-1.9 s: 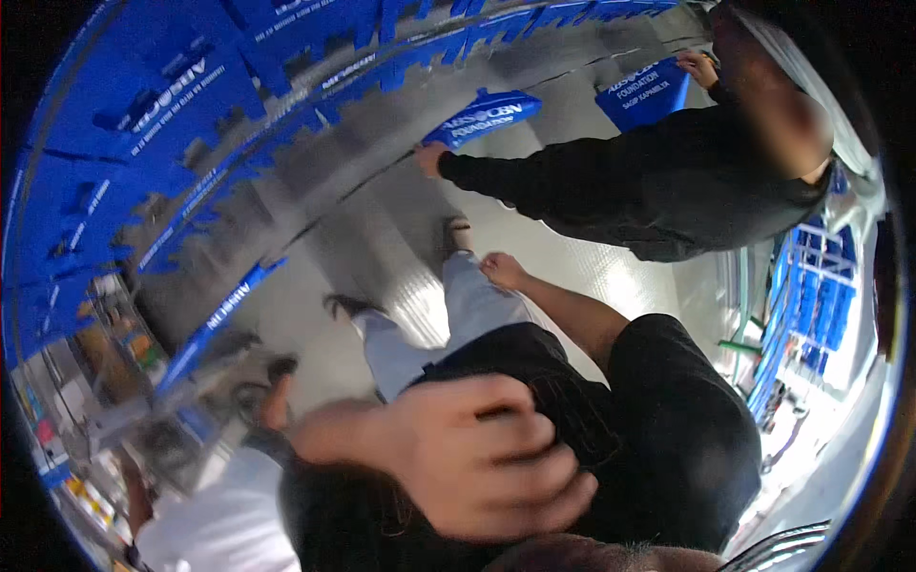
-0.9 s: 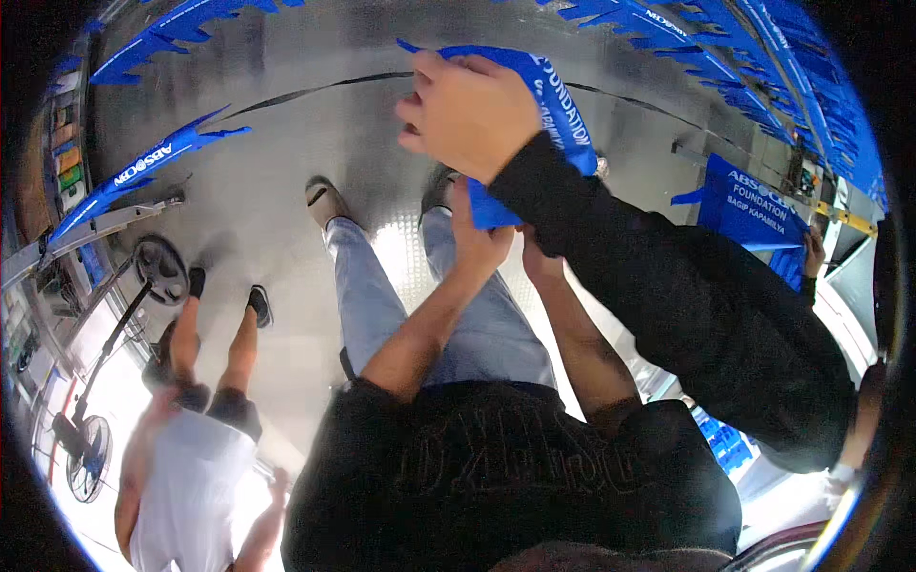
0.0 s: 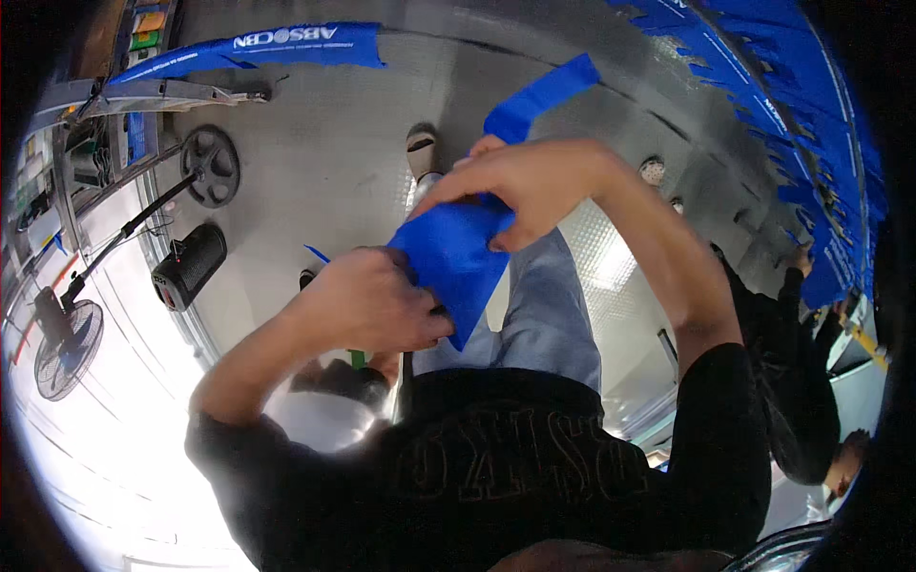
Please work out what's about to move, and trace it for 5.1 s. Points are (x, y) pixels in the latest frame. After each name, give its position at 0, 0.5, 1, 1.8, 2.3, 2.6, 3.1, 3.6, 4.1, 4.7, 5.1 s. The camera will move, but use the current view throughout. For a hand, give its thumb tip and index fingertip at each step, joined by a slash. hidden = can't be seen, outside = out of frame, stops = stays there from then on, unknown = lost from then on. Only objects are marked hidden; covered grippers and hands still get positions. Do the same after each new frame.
blue printed tote bag: (458, 250) (450, 149) (507, 49) (499, 45) (476, 46) (425, 45) stops
blue printed tote bag: (827, 272) (827, 272) (827, 272) (827, 272) (827, 272) (827, 272) (827, 272) (820, 250) (803, 313) (735, 426) (726, 219)
left hand: (407, 336)/(421, 319) (349, 180)/(346, 168) outside (407, 48)/(395, 32) (357, 24)/(356, 23) (381, 68)/(380, 59) (672, 163)/(672, 139) (703, 206)/(703, 194) (649, 251)/(640, 209) (533, 275)/(527, 233) (574, 88)/(559, 63)
right hand: (510, 247)/(433, 212) (566, 180)/(574, 166) outside (573, 94)/(582, 87) (574, 64)/(571, 64) (587, 107)/(575, 103) (703, 199)/(702, 192) (723, 192)/(717, 184) (757, 298)/(765, 296) (761, 301)/(752, 291) (734, 174)/(720, 168)

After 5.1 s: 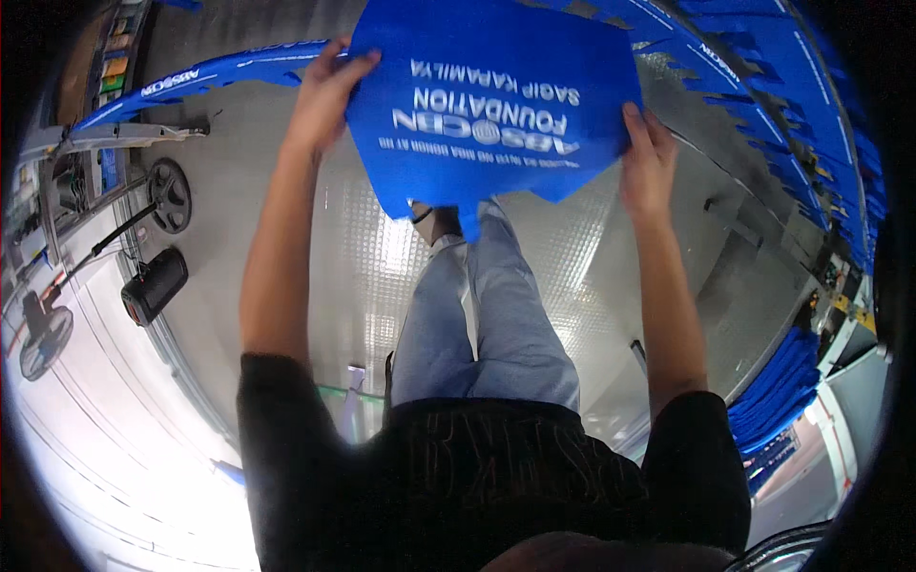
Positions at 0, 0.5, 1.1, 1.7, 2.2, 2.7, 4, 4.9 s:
blue printed tote bag: (490, 107) (491, 55) (474, 83) stops
blue printed tote bag: hidden hidden hidden hidden hidden outside (558, 549) outside
left hand: (375, 60)/(374, 44) (401, 11)/(389, 2) (387, 79)/(378, 73) (364, 281)/(360, 285) (340, 237)/(340, 246) (545, 206)/(542, 202) (519, 555)/(517, 559) (584, 551)/(591, 551)
right hand: (630, 110)/(614, 109) (570, 63)/(569, 71) (547, 122)/(556, 111) (570, 315)/(571, 314) (512, 395)/(508, 391) (435, 430)/(432, 419) (526, 530)/(523, 528) (536, 553)/(540, 551)

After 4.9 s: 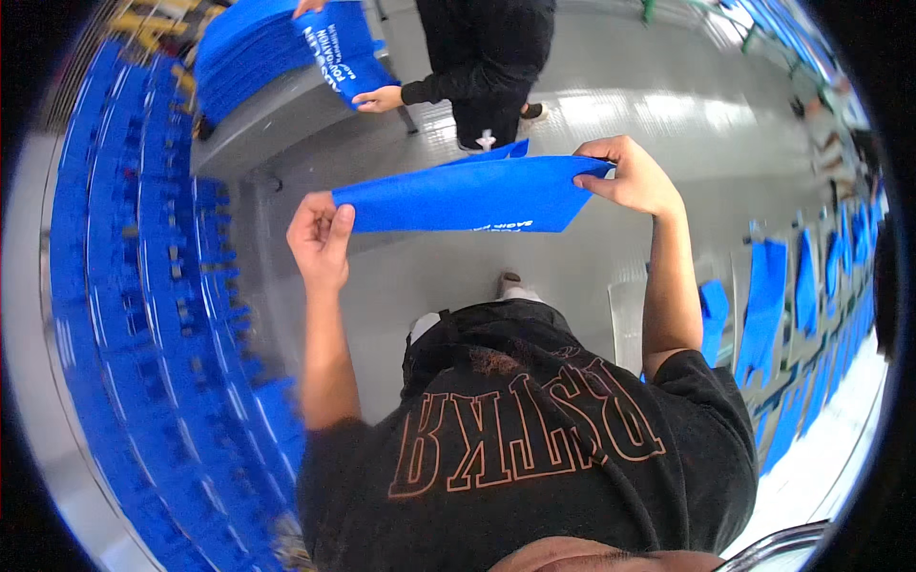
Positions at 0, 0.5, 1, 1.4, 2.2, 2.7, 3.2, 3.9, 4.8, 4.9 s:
blue printed tote bag: (465, 197) (342, 363) (317, 362) (330, 351) (337, 322) (354, 331) (314, 388) (268, 420) stops
blue printed tote bag: (343, 51) (343, 51) (343, 51) (343, 51) (343, 51) (343, 51) (343, 51) (351, 287) (379, 271) (379, 271)
left hand: (355, 211)/(336, 207) (289, 352)/(278, 347) (271, 385)/(267, 380) (282, 380)/(279, 377) (360, 389)/(354, 386) (347, 378)/(345, 376) (320, 398)/(325, 399) (351, 340)/(340, 337) (376, 403)/(370, 402) (354, 407)/(344, 407)
right hand: (576, 187)/(573, 174) (406, 284)/(406, 278) (337, 293)/(336, 285) (338, 283)/(339, 277) (375, 280)/(373, 268) (412, 285)/(410, 276) (375, 306)/(375, 304) (416, 222)/(411, 204) (436, 244)/(419, 220) (441, 236)/(430, 208)

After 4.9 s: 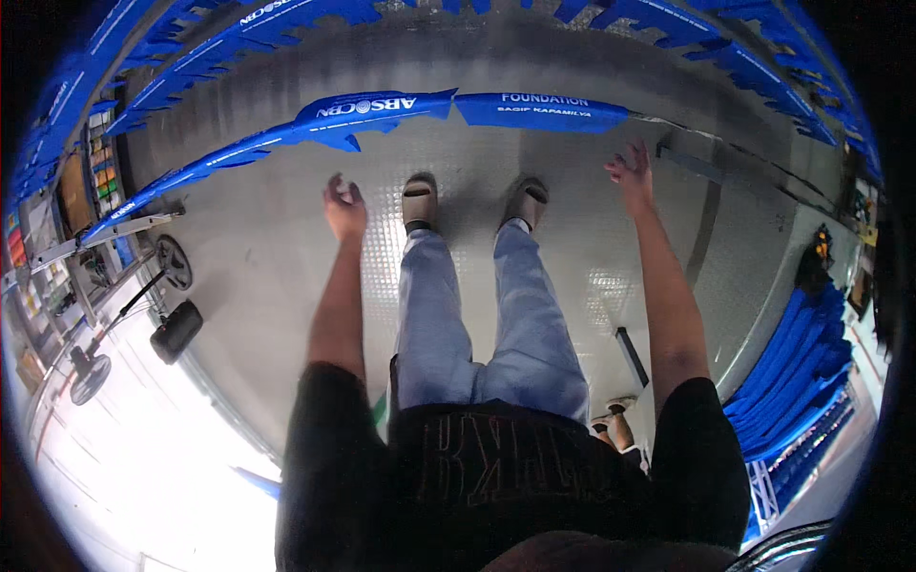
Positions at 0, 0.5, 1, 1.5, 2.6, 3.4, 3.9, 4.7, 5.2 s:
blue printed tote bag: hidden hidden hidden (190, 366) (236, 446) (259, 434) (241, 414) (225, 276) (283, 189)
left hand: (356, 180)/(345, 169) (409, 167)/(408, 160) (359, 250)/(363, 246) (161, 273)/(162, 270) (233, 487)/(245, 498) (218, 398)/(217, 394) (205, 365)/(207, 360) (207, 240)/(208, 231) (260, 155)/(262, 145)
right hand: (621, 160)/(637, 135) (644, 184)/(653, 177) (439, 336)/(437, 337) (181, 365)/(180, 359) (219, 434)/(225, 442) (249, 468)/(251, 461) (246, 449)/(246, 441) (259, 286)/(270, 277) (342, 151)/(355, 151)

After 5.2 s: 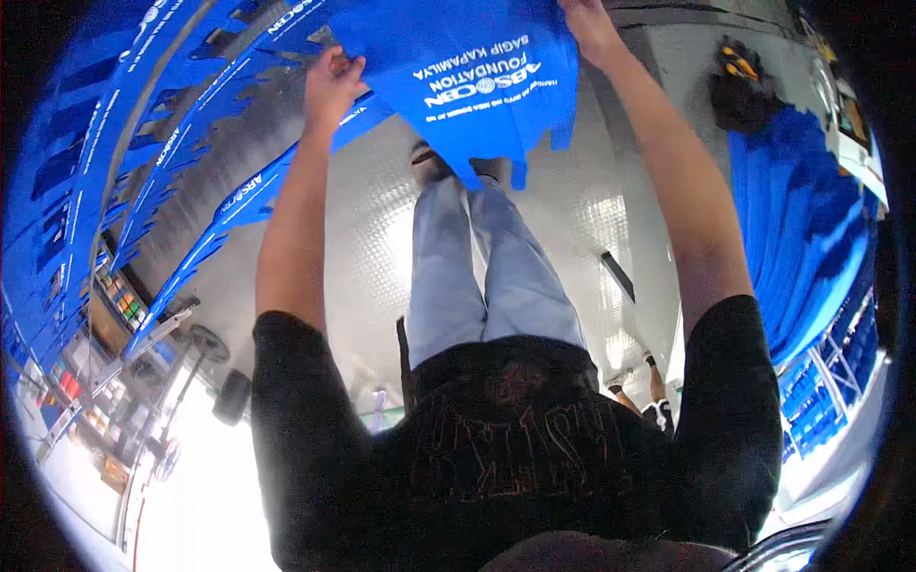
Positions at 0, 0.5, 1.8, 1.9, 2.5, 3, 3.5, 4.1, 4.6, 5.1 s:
blue printed tote bag: (472, 79) (448, 39) (344, 93) stops
blue printed tote bag: hidden hidden (631, 372) (631, 372) (631, 372) (679, 249) (653, 272) (645, 245) (413, 118) (237, 89)
left hand: (371, 54)/(357, 44) (370, 29)/(359, 22) (402, 124)/(403, 129) (396, 157)/(395, 164) (390, 166)/(389, 160) (657, 190)/(659, 178) (674, 208)/(683, 198) (536, 191)/(537, 174) (201, 167)/(174, 156) (144, 165)/(134, 181)
right hand: outside outside (576, 72)/(572, 75) (558, 134)/(557, 135) (551, 230)/(545, 240) (637, 245)/(641, 246) (625, 303)/(630, 294) (671, 239)/(666, 222) outside outside

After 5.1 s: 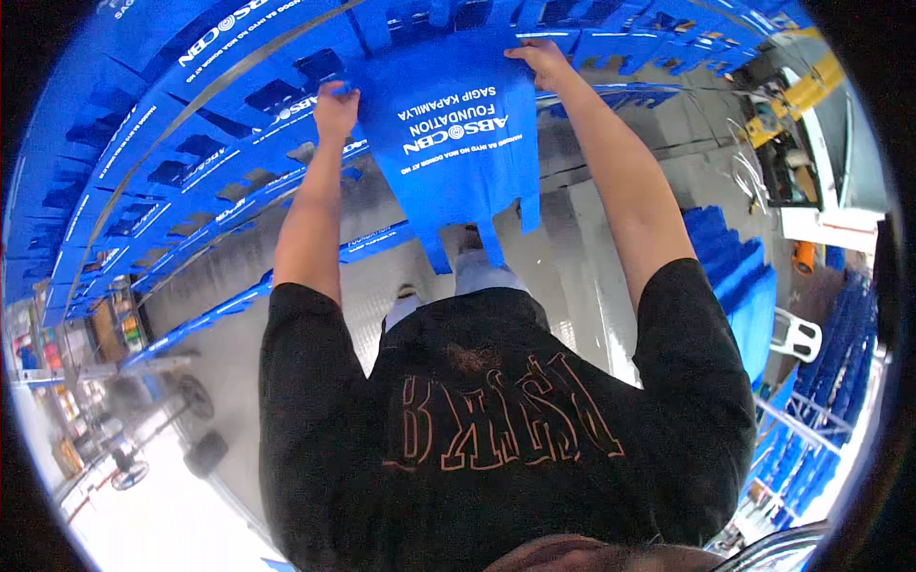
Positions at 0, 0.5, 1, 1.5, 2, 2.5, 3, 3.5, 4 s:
blue printed tote bag: (451, 129) (465, 149) (482, 145) (486, 136) (530, 103) (674, 102) (712, 99) (735, 106) (752, 118)
left hand: (378, 85)/(363, 80) (400, 185)/(382, 179) (409, 168)/(401, 166) (410, 126)/(396, 132) (449, 103)/(435, 102) (616, 75)/(608, 69) (678, 68)/(676, 73) (706, 73)/(702, 73) (695, 147)/(697, 130)
right hand: (526, 57)/(529, 48) (574, 112)/(577, 104) (560, 140)/(563, 139) (562, 117)/(568, 114) (606, 125)/(605, 123) (627, 210)/(621, 208) (604, 225)/(599, 224) (568, 247)/(561, 246) (549, 257)/(543, 257)

